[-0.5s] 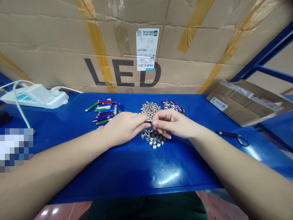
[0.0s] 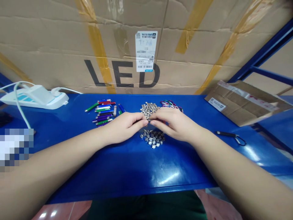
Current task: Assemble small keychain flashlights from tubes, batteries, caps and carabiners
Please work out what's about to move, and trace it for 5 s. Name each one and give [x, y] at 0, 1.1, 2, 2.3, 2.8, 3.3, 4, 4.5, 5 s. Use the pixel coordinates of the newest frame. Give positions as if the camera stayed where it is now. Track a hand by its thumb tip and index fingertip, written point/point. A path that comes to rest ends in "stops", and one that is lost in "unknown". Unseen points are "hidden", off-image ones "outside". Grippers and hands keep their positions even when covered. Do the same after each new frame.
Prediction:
black flashlight tube: [143, 121] [147, 123] [141, 117] [136, 115] [135, 114] [136, 112] [136, 108] [124, 113] [118, 119]
left hand: [150, 122]/[145, 128] [153, 122]/[146, 133] [144, 116]/[148, 117] [141, 116]/[144, 114] [138, 115]/[141, 114] [140, 111]/[144, 106] [138, 107]/[134, 109] [121, 112]/[114, 110] [113, 115]/[116, 116]
right hand: [151, 122]/[151, 126] [154, 125]/[154, 128] [164, 127]/[163, 128] [163, 128]/[161, 131] [162, 129]/[157, 129] [162, 128]/[157, 129] [173, 115]/[170, 114] [176, 112]/[175, 113] [176, 113]/[174, 114]

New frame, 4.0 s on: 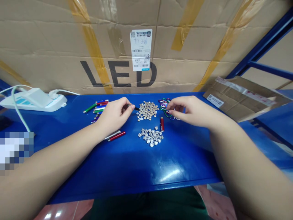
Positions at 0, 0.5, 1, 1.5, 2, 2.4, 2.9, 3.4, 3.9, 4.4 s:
black flashlight tube: [133, 108] [121, 113] [115, 119] [116, 116] stops
black keychain flashlight: [222, 130] [222, 130] [222, 130] [222, 130] [222, 130] [215, 126] [163, 129] [141, 124] [141, 135] [144, 132]
black carabiner: [236, 136] [236, 136] [236, 136] [236, 136] [236, 136] [231, 137] [182, 127] [163, 117] [156, 133] [160, 128]
left hand: [135, 106]/[131, 109] [118, 112]/[111, 110] [110, 116]/[114, 116] [121, 115]/[128, 110] [117, 118]/[128, 111] [116, 116]/[126, 114] [160, 143]/[160, 135] [145, 123]/[146, 125] [152, 133]/[150, 132] [151, 128]/[147, 134]
right hand: [170, 113]/[167, 113] [173, 111]/[172, 111] [173, 112]/[171, 112] [189, 106]/[187, 105] [218, 118]/[215, 114] [215, 135]/[210, 131] [162, 138]/[170, 136] [157, 120]/[160, 117] [151, 128]/[159, 126] [153, 130]/[158, 129]

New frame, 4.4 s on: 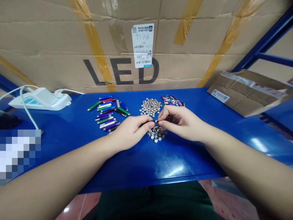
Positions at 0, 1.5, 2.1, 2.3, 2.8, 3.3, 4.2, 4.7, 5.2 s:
black keychain flashlight: [150, 124] [147, 123] [146, 124] [144, 124] [143, 121] [142, 119] [144, 120] [145, 122] [148, 123]
black carabiner: [166, 120] hidden [159, 122] [159, 123] [158, 118] [160, 114] [161, 115] [159, 123] [161, 123]
left hand: [155, 123]/[151, 129] [152, 124]/[155, 123] [152, 123]/[152, 124] [150, 121]/[150, 122] [148, 120]/[149, 121] [148, 119]/[152, 113] [149, 121]/[156, 115] [151, 123]/[156, 117] [155, 127]/[155, 124]
right hand: [158, 125]/[163, 124] [155, 114]/[153, 116] [155, 122]/[154, 114] [155, 120]/[154, 115] [156, 122]/[154, 116] [157, 121]/[161, 113] [158, 121]/[158, 116] [161, 123]/[160, 120] [166, 122]/[162, 123]

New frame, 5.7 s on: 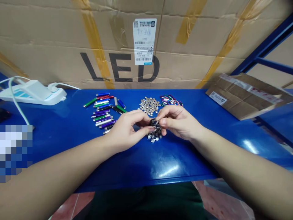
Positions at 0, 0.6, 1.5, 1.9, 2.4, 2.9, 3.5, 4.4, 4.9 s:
black keychain flashlight: [147, 124] [149, 125] [141, 114] [140, 114] [141, 115] [145, 119] [146, 125] [149, 122] [148, 121]
black carabiner: [157, 123] [158, 124] [174, 108] hidden hidden hidden hidden hidden hidden
left hand: [153, 127]/[148, 128] [156, 131]/[152, 130] [146, 118]/[147, 109] [146, 118]/[147, 109] [146, 118]/[148, 109] [149, 122]/[151, 114] [152, 127]/[154, 122] [154, 126]/[156, 123] [154, 126]/[154, 122]
right hand: [160, 122]/[159, 120] [157, 122]/[162, 120] [174, 109]/[177, 110] [177, 105]/[179, 102] [165, 110]/[169, 119] [160, 116]/[159, 116] [158, 121]/[161, 126] [158, 122]/[160, 124] [157, 124]/[158, 122]

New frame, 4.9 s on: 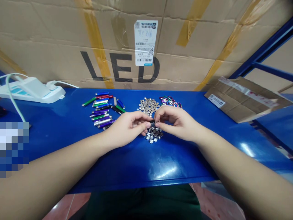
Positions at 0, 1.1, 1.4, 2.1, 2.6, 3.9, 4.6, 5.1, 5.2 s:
black keychain flashlight: [147, 122] [144, 121] [144, 121] [146, 120] [149, 121] [135, 108] [135, 109] stops
small flashlight end cap: [155, 122] [161, 120] [158, 122] hidden hidden hidden hidden hidden hidden
left hand: [153, 126]/[153, 123] [152, 125]/[151, 119] [151, 124]/[151, 119] [151, 123]/[154, 119] [151, 124]/[157, 119] [143, 112]/[139, 107] [141, 112]/[139, 108] [142, 113]/[136, 111] [141, 113]/[136, 111]
right hand: [156, 125]/[157, 123] [161, 122]/[161, 120] [162, 120]/[157, 123] [157, 105]/[150, 112] [154, 109]/[149, 114] [162, 119]/[159, 121] [155, 110]/[150, 108] [172, 133]/[170, 133] [174, 132]/[172, 133]

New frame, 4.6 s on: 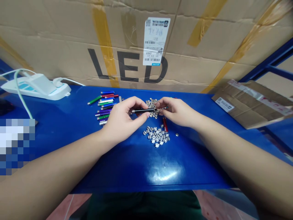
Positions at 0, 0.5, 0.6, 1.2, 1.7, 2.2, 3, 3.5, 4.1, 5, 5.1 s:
black keychain flashlight: [143, 111] [142, 112] [142, 113] [144, 116] [149, 120] [155, 123] [186, 102] [159, 115] [130, 113] hidden hidden
red flashlight tube: [165, 125] [165, 125] [165, 125] [165, 125] [165, 125] [165, 125] [165, 125] [165, 125] [165, 125] [173, 119] [173, 119]
silver button battery: [177, 134] [175, 134] [176, 134] [167, 116] hidden hidden hidden hidden hidden hidden hidden
left hand: [149, 114]/[147, 109] [150, 115]/[144, 112] [149, 116]/[144, 113] [150, 119]/[144, 117] [155, 125]/[148, 122] [155, 129]/[155, 126] [125, 93]/[120, 89] [151, 120]/[151, 114] [132, 115]/[134, 114] [132, 114]/[137, 117] [133, 114]/[137, 116]
right hand: [162, 112]/[157, 109] [179, 137]/[177, 137] [181, 135]/[179, 136] [169, 119]/[171, 118] [161, 114]/[165, 112] [159, 132]/[160, 119] [181, 105]/[186, 99] [164, 118]/[167, 112] [164, 121]/[164, 124] [171, 124]/[169, 121] [172, 125]/[169, 121]

